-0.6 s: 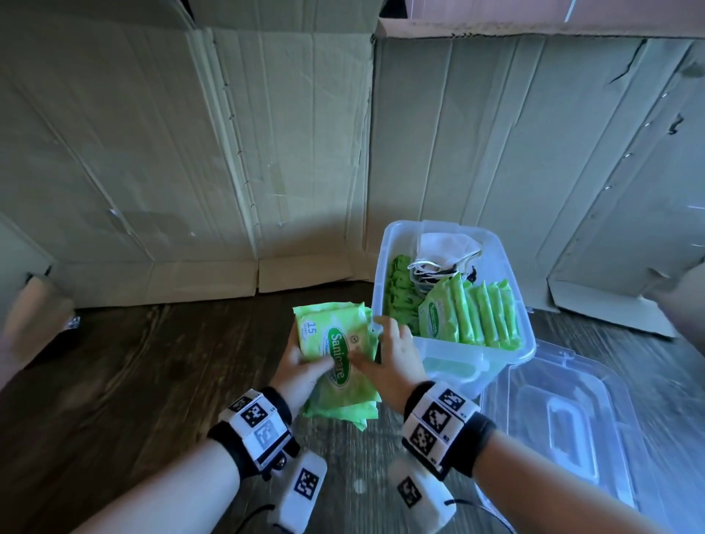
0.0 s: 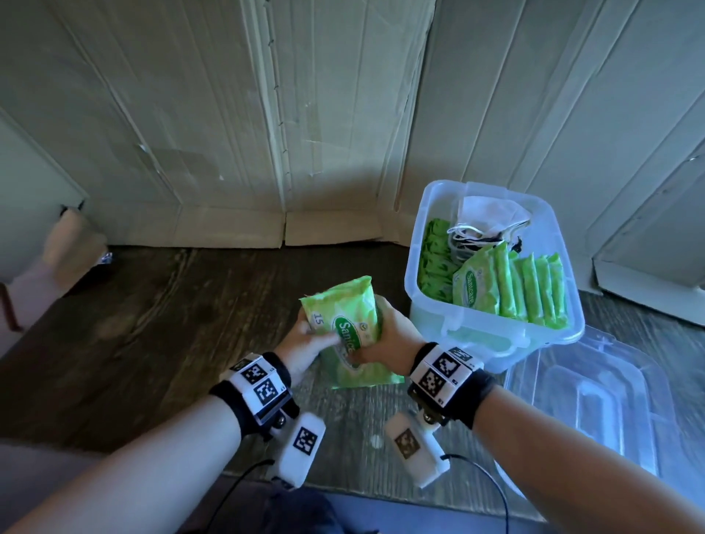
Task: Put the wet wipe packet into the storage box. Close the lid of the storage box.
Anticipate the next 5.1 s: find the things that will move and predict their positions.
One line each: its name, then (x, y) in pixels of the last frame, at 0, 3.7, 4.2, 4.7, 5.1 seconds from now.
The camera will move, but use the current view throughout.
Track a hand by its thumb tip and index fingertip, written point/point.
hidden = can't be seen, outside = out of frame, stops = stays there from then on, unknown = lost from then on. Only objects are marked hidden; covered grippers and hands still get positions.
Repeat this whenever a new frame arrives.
stack of green wet wipe packets: (348, 333) (445, 271) (445, 271) hidden hidden
clear plastic box lid: (595, 413) hidden hidden (487, 245) (492, 248)

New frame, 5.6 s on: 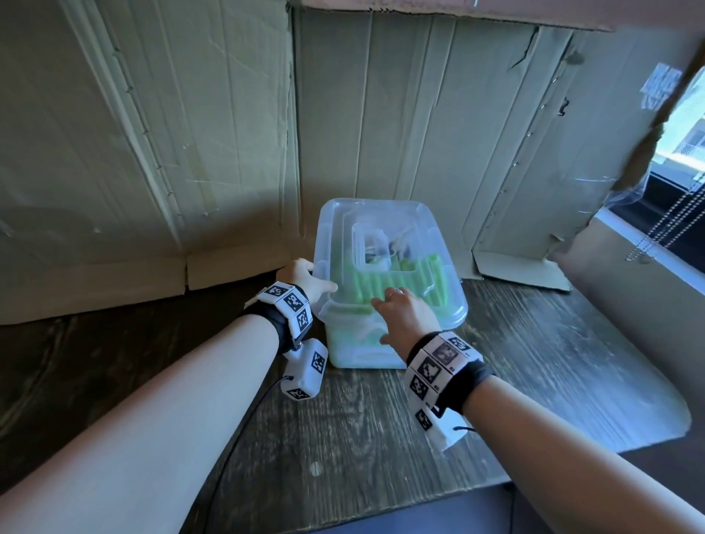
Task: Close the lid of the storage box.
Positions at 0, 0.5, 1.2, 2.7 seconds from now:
clear plastic box lid: (386, 260) (381, 256) (344, 271) (264, 298)
clear plastic storage box: (386, 297) (386, 297) (344, 304) (262, 334)
left hand: (334, 286)/(312, 269) (334, 263)/(316, 273) (304, 290)/(301, 308) (170, 312)/(154, 320)
right hand: (384, 329)/(375, 300) (426, 295)/(471, 288) (388, 306)/(433, 316) (354, 289)/(376, 303)

